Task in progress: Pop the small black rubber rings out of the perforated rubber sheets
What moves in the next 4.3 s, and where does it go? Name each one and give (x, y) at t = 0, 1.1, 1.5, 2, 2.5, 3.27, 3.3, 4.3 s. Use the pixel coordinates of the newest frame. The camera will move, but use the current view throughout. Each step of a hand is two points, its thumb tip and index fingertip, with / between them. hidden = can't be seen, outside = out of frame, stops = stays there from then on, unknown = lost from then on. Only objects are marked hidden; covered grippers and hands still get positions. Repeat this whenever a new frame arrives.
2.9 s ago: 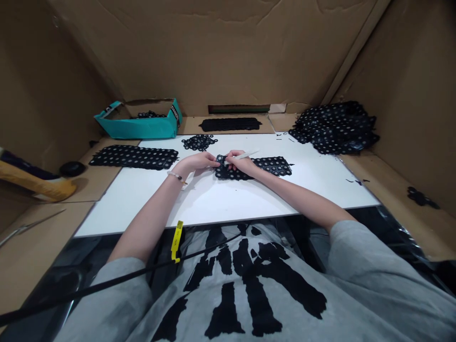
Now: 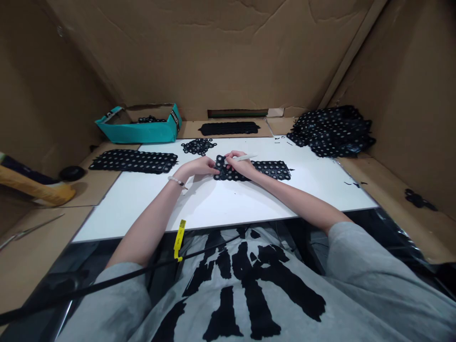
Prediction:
white pen-shaped craft knife: (243, 158) (238, 162) (241, 155) (245, 154) (245, 158) (243, 157) (242, 159) (227, 168)
left hand: (220, 176)/(210, 174) (221, 173)/(210, 171) (221, 173)/(212, 172) (224, 172)/(218, 171) (224, 172)/(215, 170) (225, 164)/(214, 167) (225, 164)/(214, 167) (222, 173)/(216, 171)
right hand: (227, 158)/(229, 163) (223, 165)/(225, 168) (223, 162)/(228, 164) (228, 160)/(232, 163) (228, 162)/(232, 166) (236, 156)/(230, 158) (237, 156)/(229, 158) (224, 161)/(225, 165)

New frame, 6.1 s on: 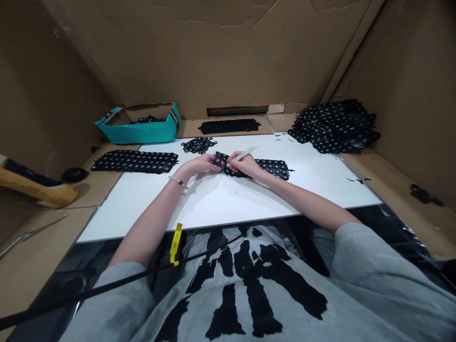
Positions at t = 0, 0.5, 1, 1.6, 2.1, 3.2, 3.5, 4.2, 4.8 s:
white pen-shaped craft knife: (243, 155) (242, 158) (243, 159) (240, 160) (240, 158) (227, 170) (226, 158) (229, 168) (237, 148)
left hand: (222, 173)/(218, 167) (223, 172)/(217, 167) (223, 171)/(217, 166) (226, 170)/(220, 165) (223, 168)/(215, 164) (230, 170)/(226, 165) (230, 170)/(226, 167) (229, 166)/(225, 166) (226, 168)/(224, 165)

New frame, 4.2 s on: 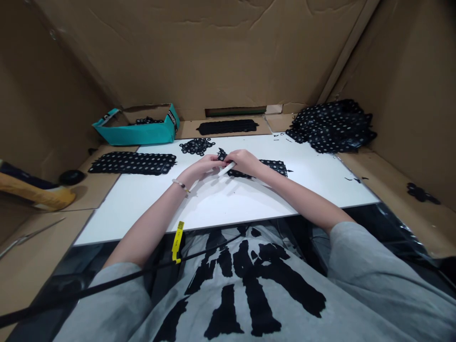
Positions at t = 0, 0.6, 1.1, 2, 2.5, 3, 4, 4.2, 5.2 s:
white pen-shaped craft knife: (227, 168) (236, 148) (249, 145) (253, 140) (403, 163) (291, 127) (246, 155) stops
small black rubber scrap: hidden hidden (242, 154) (250, 143) (389, 174) stops
left hand: (227, 167)/(224, 166) (225, 169)/(223, 165) (220, 173)/(214, 167) (220, 163)/(212, 166) (220, 165)/(211, 166) (216, 168)/(214, 164) (225, 166)/(213, 164) (222, 162)/(215, 162) (223, 160)/(221, 158)
right hand: (228, 165)/(224, 165) (228, 156)/(227, 158) (248, 149)/(246, 150) (253, 144)/(251, 143) (387, 171)/(401, 169) (278, 115)/(266, 134) (229, 157)/(235, 155) stops

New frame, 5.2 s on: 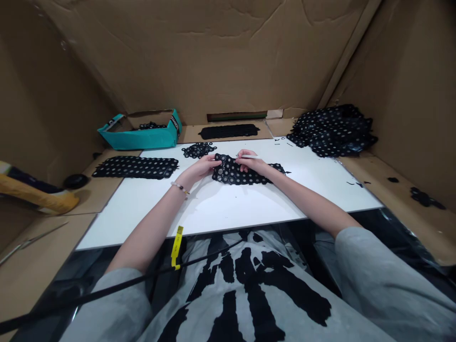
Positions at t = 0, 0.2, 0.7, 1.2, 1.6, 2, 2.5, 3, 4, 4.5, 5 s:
black perforated rubber sheet: (247, 172) (246, 173) (244, 174) (242, 174) (243, 174) (246, 175) (243, 175) (244, 175) (244, 172) (240, 174) (241, 159)
white pen-shaped craft knife: (247, 157) (247, 159) (248, 158) (248, 160) (248, 161) (247, 164) (252, 165) (255, 162) (282, 144) (261, 161) (275, 142)
left hand: (225, 165)/(223, 163) (228, 167)/(226, 164) (227, 173)/(226, 169) (227, 164)/(223, 163) (227, 165)/(225, 165) (230, 176)/(223, 174) (230, 173)/(226, 172) (234, 175)/(226, 171) (231, 168)/(233, 160) (234, 173)/(229, 165) (225, 162)/(221, 157)
right hand: (231, 162)/(239, 159) (230, 163)/(239, 160) (230, 165)/(238, 161) (229, 165)/(236, 162) (230, 165)/(236, 162) (228, 165)/(235, 164) (238, 166)/(233, 164) (241, 162)/(238, 160) (266, 142)/(262, 144) (256, 173)/(260, 168) (259, 154)/(262, 153)

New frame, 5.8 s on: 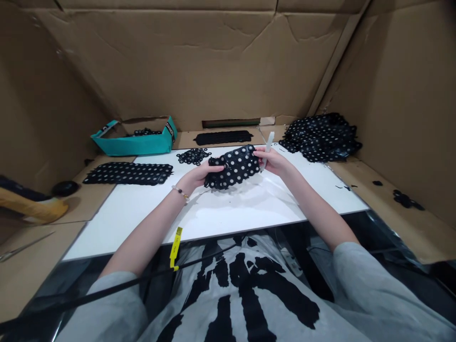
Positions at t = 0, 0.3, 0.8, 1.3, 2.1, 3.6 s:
black perforated rubber sheet: (234, 166) (240, 165) (240, 170) (237, 174) stops
white pen-shaped craft knife: (268, 148) (282, 140) (277, 144) (249, 156) (246, 170) (234, 175)
left hand: (225, 170)/(225, 164) (218, 180)/(216, 169) (218, 180)/(211, 173) (211, 182)/(209, 175) (210, 180)/(211, 170) (210, 190)/(200, 188)
right hand: (251, 154)/(252, 153) (263, 145)/(266, 143) (274, 153)/(274, 154) (237, 148)/(231, 160) (229, 171)/(228, 170) (217, 179)/(216, 177)

